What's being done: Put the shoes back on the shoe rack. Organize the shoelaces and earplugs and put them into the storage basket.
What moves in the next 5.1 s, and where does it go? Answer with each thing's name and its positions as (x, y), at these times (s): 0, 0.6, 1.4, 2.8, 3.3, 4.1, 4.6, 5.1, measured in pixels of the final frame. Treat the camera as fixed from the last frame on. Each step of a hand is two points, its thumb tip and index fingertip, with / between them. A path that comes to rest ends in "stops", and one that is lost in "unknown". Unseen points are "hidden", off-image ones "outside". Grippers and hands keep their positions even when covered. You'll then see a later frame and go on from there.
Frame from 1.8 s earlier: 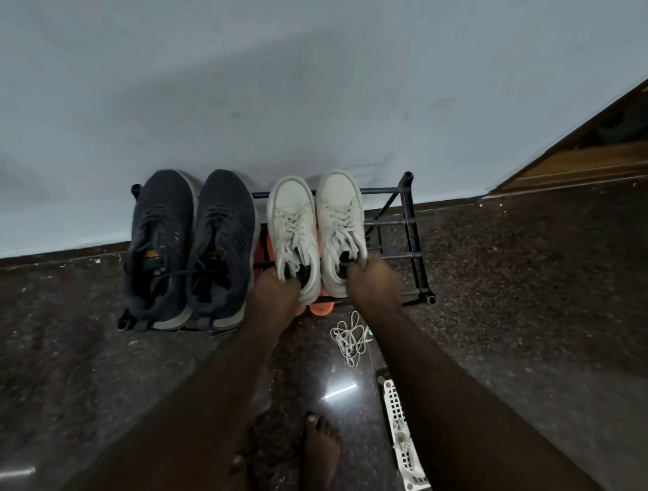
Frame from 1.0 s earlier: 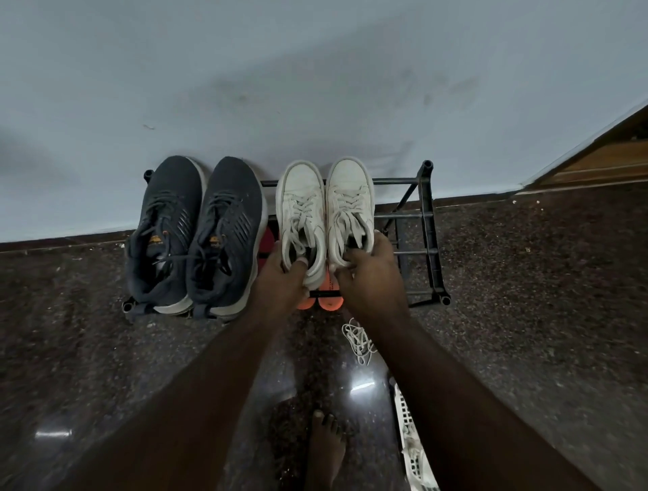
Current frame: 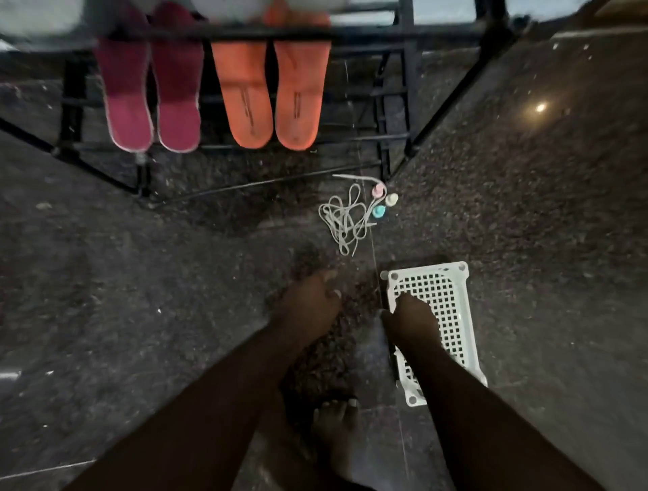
white plastic basket: (437, 329) (369, 311) (288, 358) (282, 364) stops
crumpled white cloth: hidden (400, 331) (400, 331) (302, 317) (284, 325) (321, 308) stops
left hand: (340, 291)/(335, 275) (327, 265)/(325, 261) (267, 294)/(253, 273) (312, 329)/(298, 308) (294, 314)/(284, 315) (310, 307)/(317, 291) (314, 305)/(311, 304) (315, 307)/(308, 304)
right hand: (383, 312)/(398, 312) (325, 313)/(324, 304) (296, 279)/(305, 269) (331, 262)/(339, 258) (329, 270)/(337, 261) (337, 303)/(333, 297) stops

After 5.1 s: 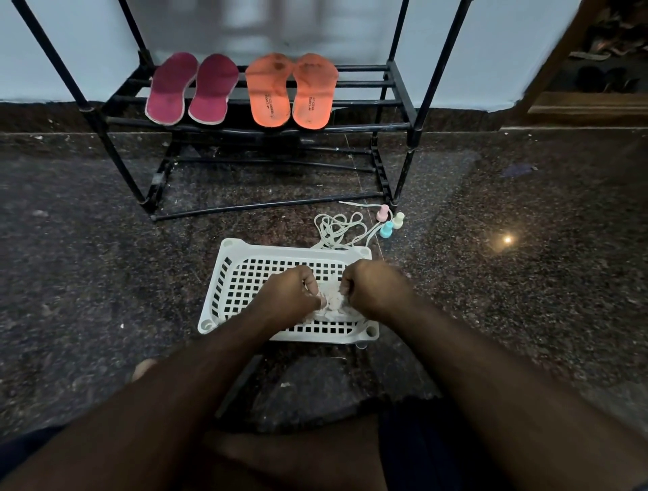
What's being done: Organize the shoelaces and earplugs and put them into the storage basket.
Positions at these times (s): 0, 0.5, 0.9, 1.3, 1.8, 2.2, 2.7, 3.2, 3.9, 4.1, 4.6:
white shoelace: (337, 230) (337, 230) (324, 231) (294, 207) (268, 225) (253, 221) (249, 209) (272, 242) (287, 220) (279, 223) (279, 210)
left hand: (324, 300)/(316, 296) (293, 290)/(290, 264) (291, 277)/(285, 276) (273, 214)/(265, 178) (251, 200)/(266, 201) (221, 194)/(218, 206) (195, 197)/(193, 169) (226, 215)/(204, 230) (286, 229)/(288, 199) (261, 215)/(274, 215) (278, 234)/(287, 249)
right hand: (350, 297)/(344, 293) (345, 233)/(347, 234) (328, 217)/(338, 221) (304, 192)/(297, 187) (305, 259)/(292, 243) (288, 263)/(286, 254) (328, 170)/(331, 184) (315, 183)/(311, 197) (284, 215)/(289, 224) (291, 223)/(290, 233) (277, 184)/(264, 176)

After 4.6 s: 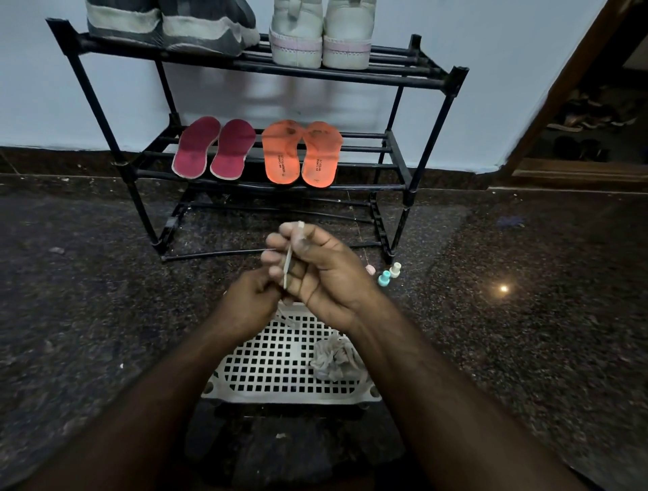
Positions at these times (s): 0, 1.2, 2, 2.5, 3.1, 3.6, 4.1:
white shoelace: (290, 263) (285, 279) (292, 291) (328, 244) (304, 258) (314, 259) (332, 248)
left hand: (285, 282)/(292, 297) (267, 254)/(279, 260) (275, 269)/(279, 275) (253, 287)/(254, 303) (289, 270)/(300, 269) (284, 274)/(285, 246) (300, 273)/(318, 278)
right hand: (288, 240)/(278, 233) (283, 279)/(262, 284) (289, 282)/(276, 298) (385, 210)/(375, 211) (316, 230)/(310, 243) (332, 217)/(324, 227) (356, 206)/(341, 209)

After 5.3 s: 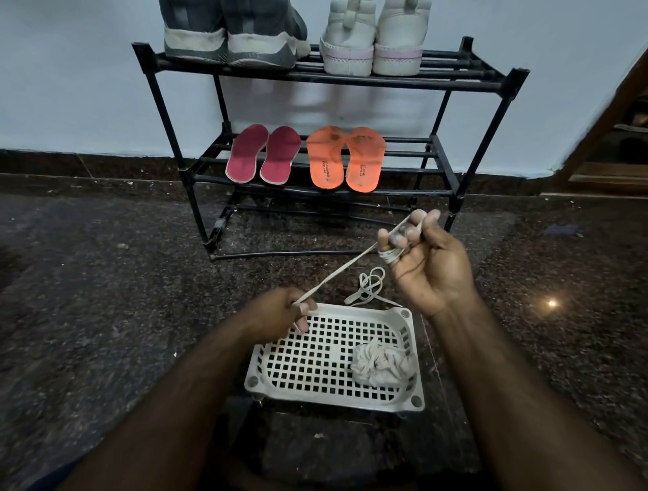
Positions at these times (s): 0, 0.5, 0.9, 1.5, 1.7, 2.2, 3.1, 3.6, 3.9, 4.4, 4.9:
white shoelace: (383, 248) (390, 251) (406, 254) (356, 267) (376, 261) (354, 267) (345, 292) (342, 286) (365, 256) (359, 268) (362, 266)
left hand: (305, 302)/(315, 311) (281, 309)/(282, 303) (262, 304)/(265, 315) (347, 304)/(353, 283) (324, 296)/(331, 316) (347, 289)/(357, 287) (347, 288)/(345, 296) (322, 265)/(321, 272) (311, 292)/(322, 306) (327, 280)/(328, 243) (346, 294)/(355, 308)
right hand: (427, 210)/(414, 218) (433, 213)/(417, 217) (447, 226)/(435, 224) (374, 226)/(362, 239) (400, 222)/(386, 227) (371, 227)/(356, 238) (366, 252)/(353, 267) (340, 263)/(329, 288) (394, 223)/(379, 237) (379, 230)/(364, 245) (379, 228)/(359, 238)

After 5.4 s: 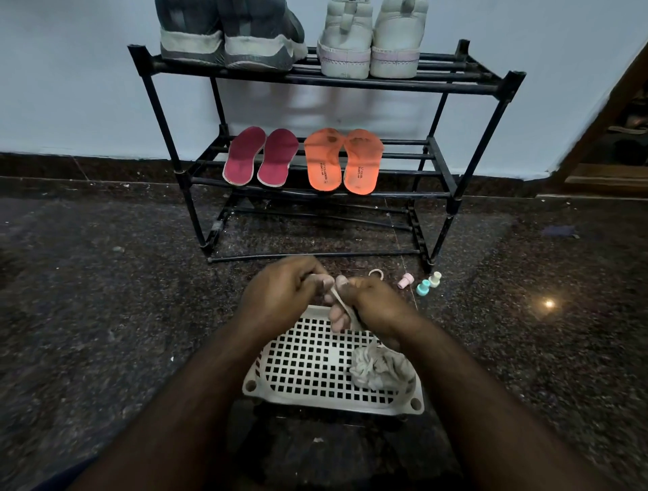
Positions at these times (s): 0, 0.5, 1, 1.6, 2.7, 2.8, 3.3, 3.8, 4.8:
white shoelace: (344, 305) (344, 277) (349, 286) (340, 304) (344, 300) (345, 303) (345, 305) (331, 287) (319, 295)
left hand: (326, 275)/(327, 282) (324, 282)/(328, 295) (349, 304)/(348, 313) (328, 282)/(335, 278) (337, 282)/(350, 285) (335, 286)/(346, 291) (335, 283)/(337, 295) (317, 267)/(322, 278) (308, 279)/(318, 282)
right hand: (340, 278)/(328, 303) (352, 246)/(339, 260) (347, 264)/(342, 281) (328, 279)/(320, 308) (342, 265)/(326, 297) (342, 267)/(341, 298) (342, 265)/(337, 297) (329, 288)/(331, 272) (333, 298)/(329, 274)

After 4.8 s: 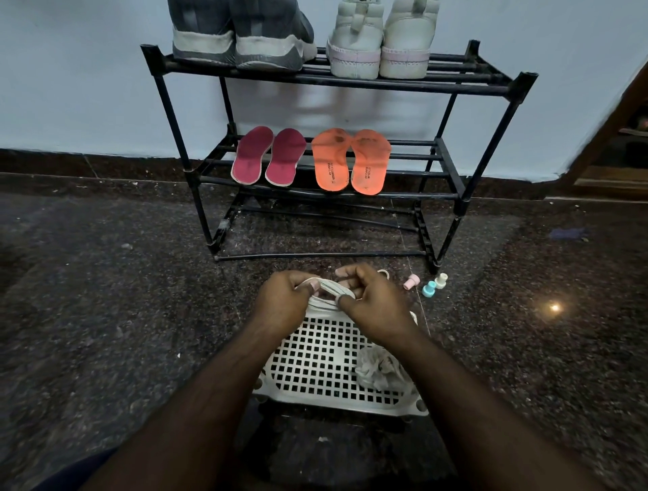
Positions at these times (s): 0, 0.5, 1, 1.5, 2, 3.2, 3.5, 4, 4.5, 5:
white shoelace: (326, 295) (321, 293) (303, 312) (298, 323) (302, 327) (303, 328) stops
white shoelace: (384, 273) (384, 273) (384, 273) (384, 273) (384, 273) (384, 273) (384, 273) (344, 289) (327, 280) (325, 293)
left hand: (315, 278)/(325, 281) (309, 281)/(318, 286) (285, 297)/(290, 302) (280, 314)/(286, 312) (290, 318)/(300, 311) (292, 311)/(292, 315) (286, 306)/(295, 308) (299, 304)/(303, 310) (322, 292)/(321, 267) (322, 274)/(338, 269)
right hand: (340, 298)/(337, 274) (333, 292)/(336, 280) (314, 310)/(312, 303) (318, 318)/(309, 312) (316, 318)/(308, 314) (319, 321)/(304, 313) (382, 280)/(379, 278) (363, 300)/(364, 294) (346, 268)/(338, 257) (343, 301)/(339, 307)

